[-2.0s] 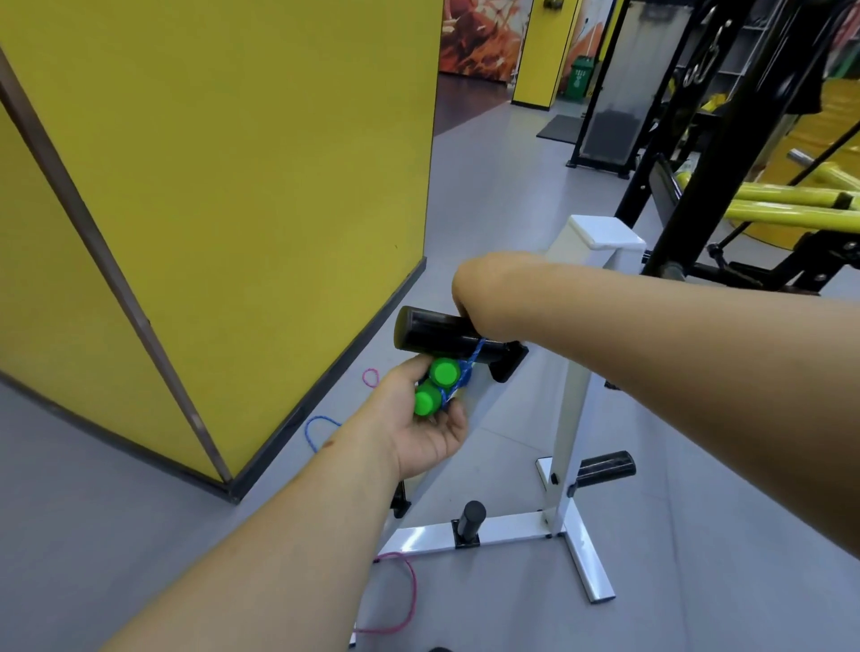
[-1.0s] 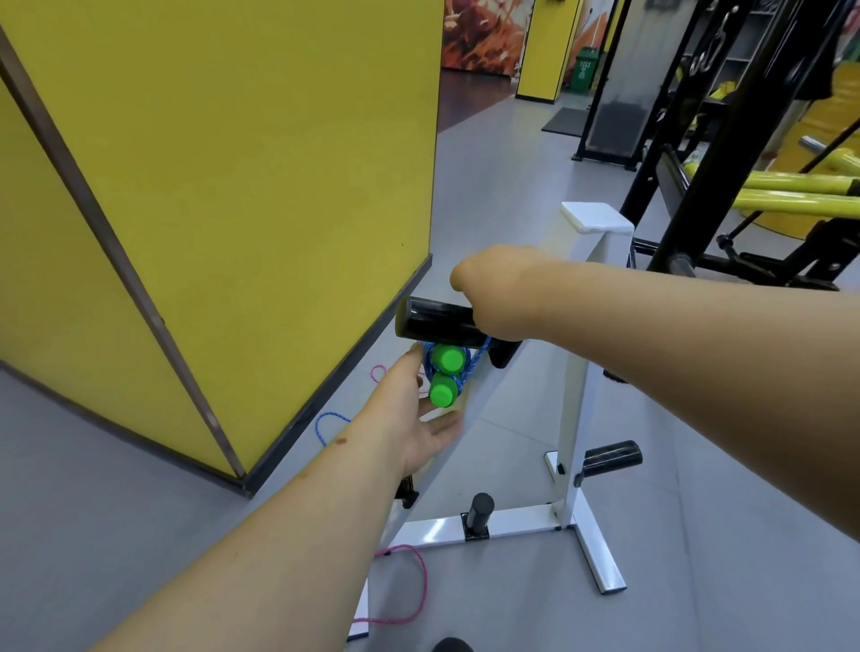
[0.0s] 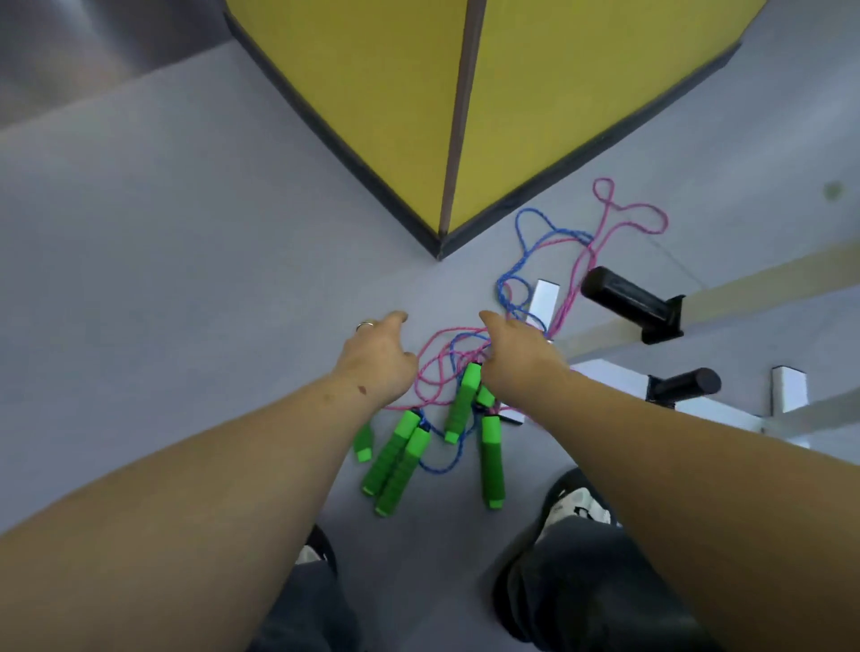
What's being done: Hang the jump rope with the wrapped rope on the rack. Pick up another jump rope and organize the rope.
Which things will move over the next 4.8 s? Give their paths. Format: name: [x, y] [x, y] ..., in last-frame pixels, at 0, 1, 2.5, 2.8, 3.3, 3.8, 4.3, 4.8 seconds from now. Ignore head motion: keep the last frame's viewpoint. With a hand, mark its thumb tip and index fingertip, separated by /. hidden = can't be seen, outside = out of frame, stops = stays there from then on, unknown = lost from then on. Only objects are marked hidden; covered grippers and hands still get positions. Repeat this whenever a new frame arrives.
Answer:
pink jump rope with green handles: [364, 438] [362, 388] hidden hidden hidden hidden hidden hidden
left hand: [402, 357]/[399, 317] [363, 422]/[369, 409] unknown
right hand: [493, 360]/[486, 317] [403, 431]/[394, 393] unknown

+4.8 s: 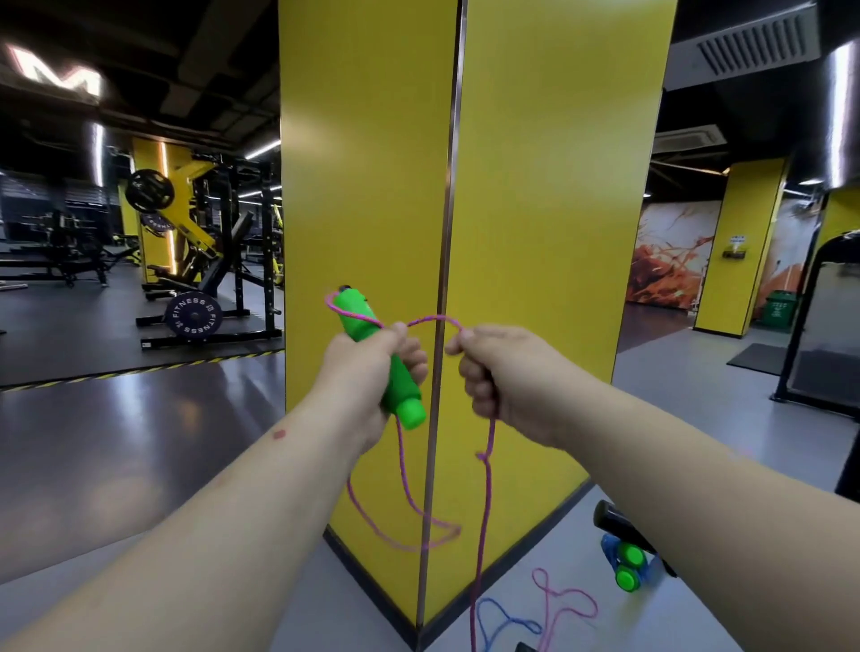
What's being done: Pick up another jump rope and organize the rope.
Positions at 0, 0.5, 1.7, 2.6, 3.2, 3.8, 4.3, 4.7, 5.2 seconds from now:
pink jump rope with green handles: [391, 363] [393, 356] [390, 353] [404, 363] [411, 384] [412, 383] [414, 389] [385, 343] [408, 393]
left hand: [402, 327]/[399, 333] [407, 325]/[411, 327] [411, 321]/[408, 320] [433, 335]/[427, 329] [444, 360]/[433, 348] [448, 362]/[433, 346] [454, 369]/[439, 350] [421, 311]/[418, 312] [448, 360]/[445, 356]
right hand: [462, 335]/[447, 353] [441, 367]/[420, 378] [438, 364]/[423, 392] [428, 294]/[416, 320] [445, 312]/[431, 331] [443, 304]/[429, 316] [446, 303]/[430, 310] [440, 359]/[427, 372] [460, 353]/[441, 351]

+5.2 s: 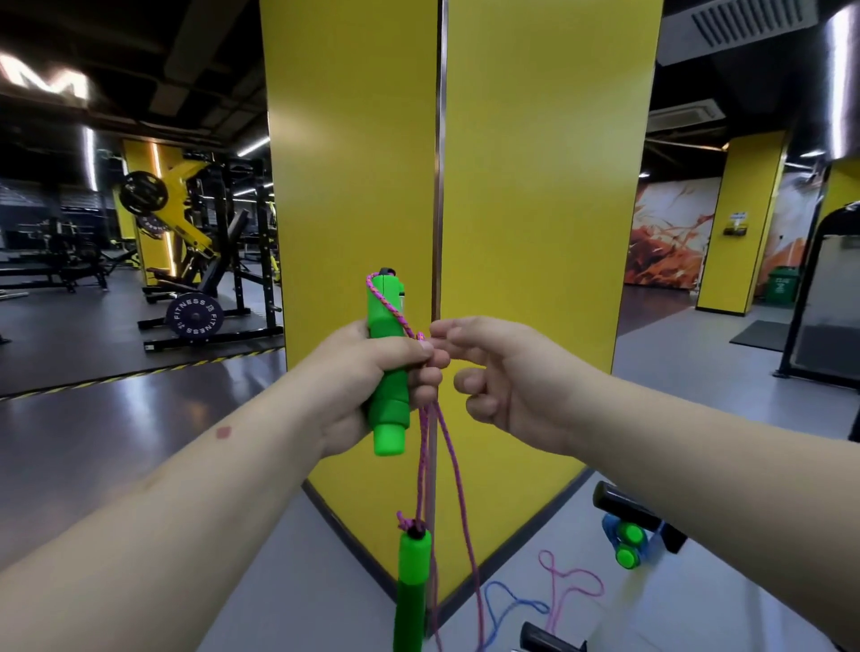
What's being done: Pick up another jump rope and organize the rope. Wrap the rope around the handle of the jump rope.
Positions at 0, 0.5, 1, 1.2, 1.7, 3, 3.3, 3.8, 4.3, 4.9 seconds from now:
pink jump rope with green handles: [396, 383] [417, 415] [395, 386] [399, 403] [433, 372] [420, 348] [438, 369] [427, 346] [419, 401] [394, 337]
left hand: [435, 349]/[432, 345] [448, 352]/[443, 338] [431, 304]/[436, 306] [416, 290]/[419, 293] [357, 364]/[374, 337] [369, 366]/[381, 333] [389, 371]/[417, 327] [379, 363]/[391, 327] [364, 413]/[388, 401] [371, 370]/[377, 336]
right hand: [446, 341]/[428, 340] [445, 295]/[434, 302] [411, 435]/[400, 398] [378, 449]/[376, 415] [433, 317]/[438, 316] [449, 382]/[465, 347] [434, 316]/[433, 334] [462, 299]/[456, 359] [436, 423]/[468, 425] [437, 376]/[450, 402]

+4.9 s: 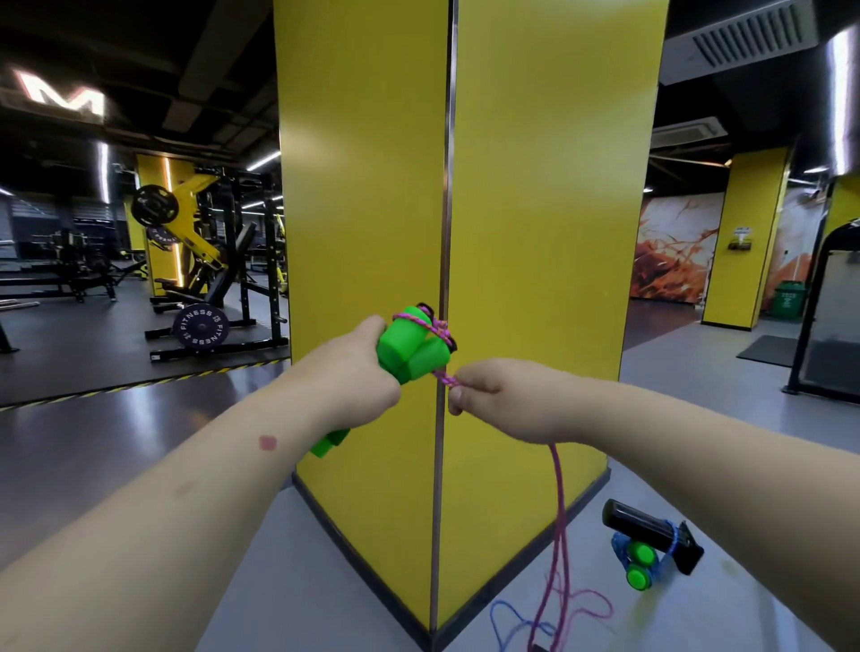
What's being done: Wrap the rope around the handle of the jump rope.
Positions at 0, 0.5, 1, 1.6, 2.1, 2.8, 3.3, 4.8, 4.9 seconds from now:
pink jump rope with green handles: [406, 352] [452, 438] [415, 377] [422, 373] [471, 429] [425, 345] [465, 394] [393, 323] [389, 315]
left hand: [382, 385]/[388, 350] [400, 453]/[443, 424] [401, 412]/[397, 358] [437, 409]/[423, 355] [472, 460]/[469, 391] [415, 361]/[405, 328] [415, 400]/[422, 356] [375, 332]/[353, 328] [370, 328]/[352, 326]
right hand: [448, 391]/[461, 418] [458, 382]/[465, 374] [442, 415]/[465, 434] [448, 388]/[465, 399] [452, 389]/[462, 372] [425, 386]/[436, 429] [455, 331]/[461, 342] [387, 373]/[405, 396] [391, 364]/[400, 379]

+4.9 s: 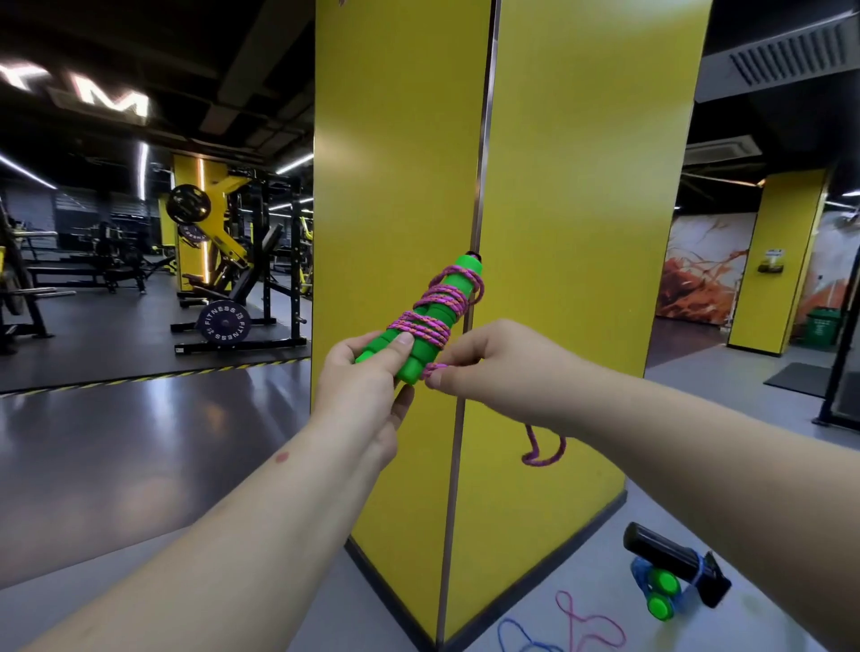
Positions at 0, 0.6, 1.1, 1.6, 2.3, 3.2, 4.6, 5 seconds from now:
pink jump rope with green handles: [427, 323] [459, 382] [440, 327] [492, 402] [483, 279] [465, 317] [453, 401] [458, 412]
left hand: [407, 335]/[388, 332] [433, 377]/[435, 351] [398, 341]/[396, 329] [455, 378]/[455, 350] [433, 320]/[432, 327] [424, 332]/[430, 352] [460, 421]/[468, 385] [474, 405]/[483, 410]
right hand: [429, 371]/[436, 386] [457, 362]/[468, 370] [510, 378]/[506, 392] [450, 366]/[470, 366] [470, 353]/[464, 354] [480, 399]/[469, 399] [488, 376]/[484, 387] [488, 379]/[483, 389]

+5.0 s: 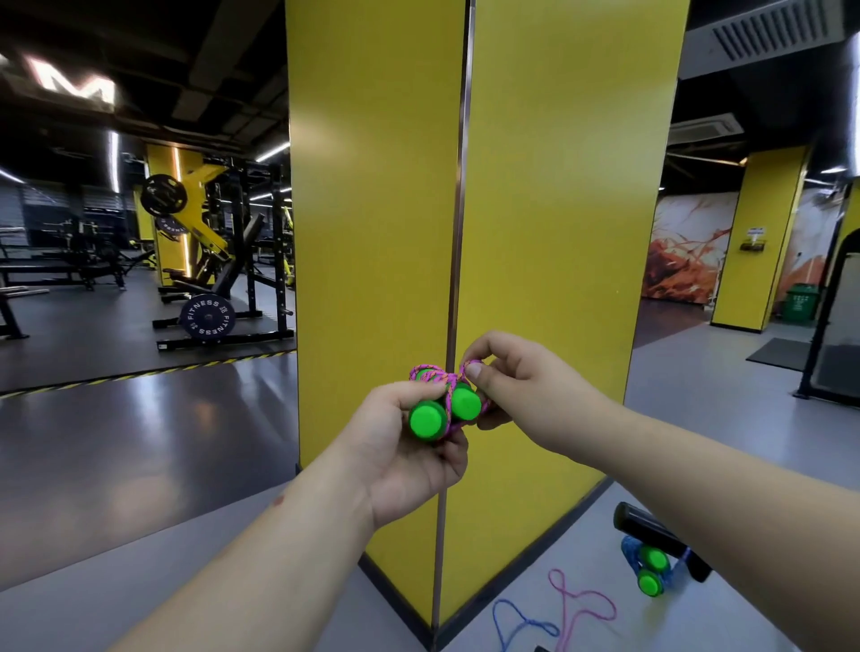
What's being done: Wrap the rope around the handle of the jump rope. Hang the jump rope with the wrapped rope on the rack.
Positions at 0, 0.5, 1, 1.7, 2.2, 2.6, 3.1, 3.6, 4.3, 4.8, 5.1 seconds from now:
pink jump rope with green handles: [441, 399] [423, 404] [419, 399] [455, 443] [513, 461] [551, 521] [595, 559] [604, 552] stops
left hand: [456, 392]/[467, 396] [449, 393]/[455, 400] [450, 395]/[412, 380] [465, 440]/[473, 449] [543, 475]/[525, 451] [569, 496]/[563, 496] [608, 520]/[600, 516] [614, 523]/[605, 510] [607, 518]/[605, 502] [598, 499]/[594, 481] [597, 502]/[608, 492]
right hand: [471, 364]/[466, 374] [475, 364]/[470, 372] [472, 401]/[470, 376] [462, 411]/[452, 416] [523, 440]/[523, 452] [588, 474]/[571, 480] [623, 498]/[612, 501] [633, 497]/[634, 495] [628, 497]/[620, 503] [634, 500]/[632, 504] [627, 498]/[633, 508]

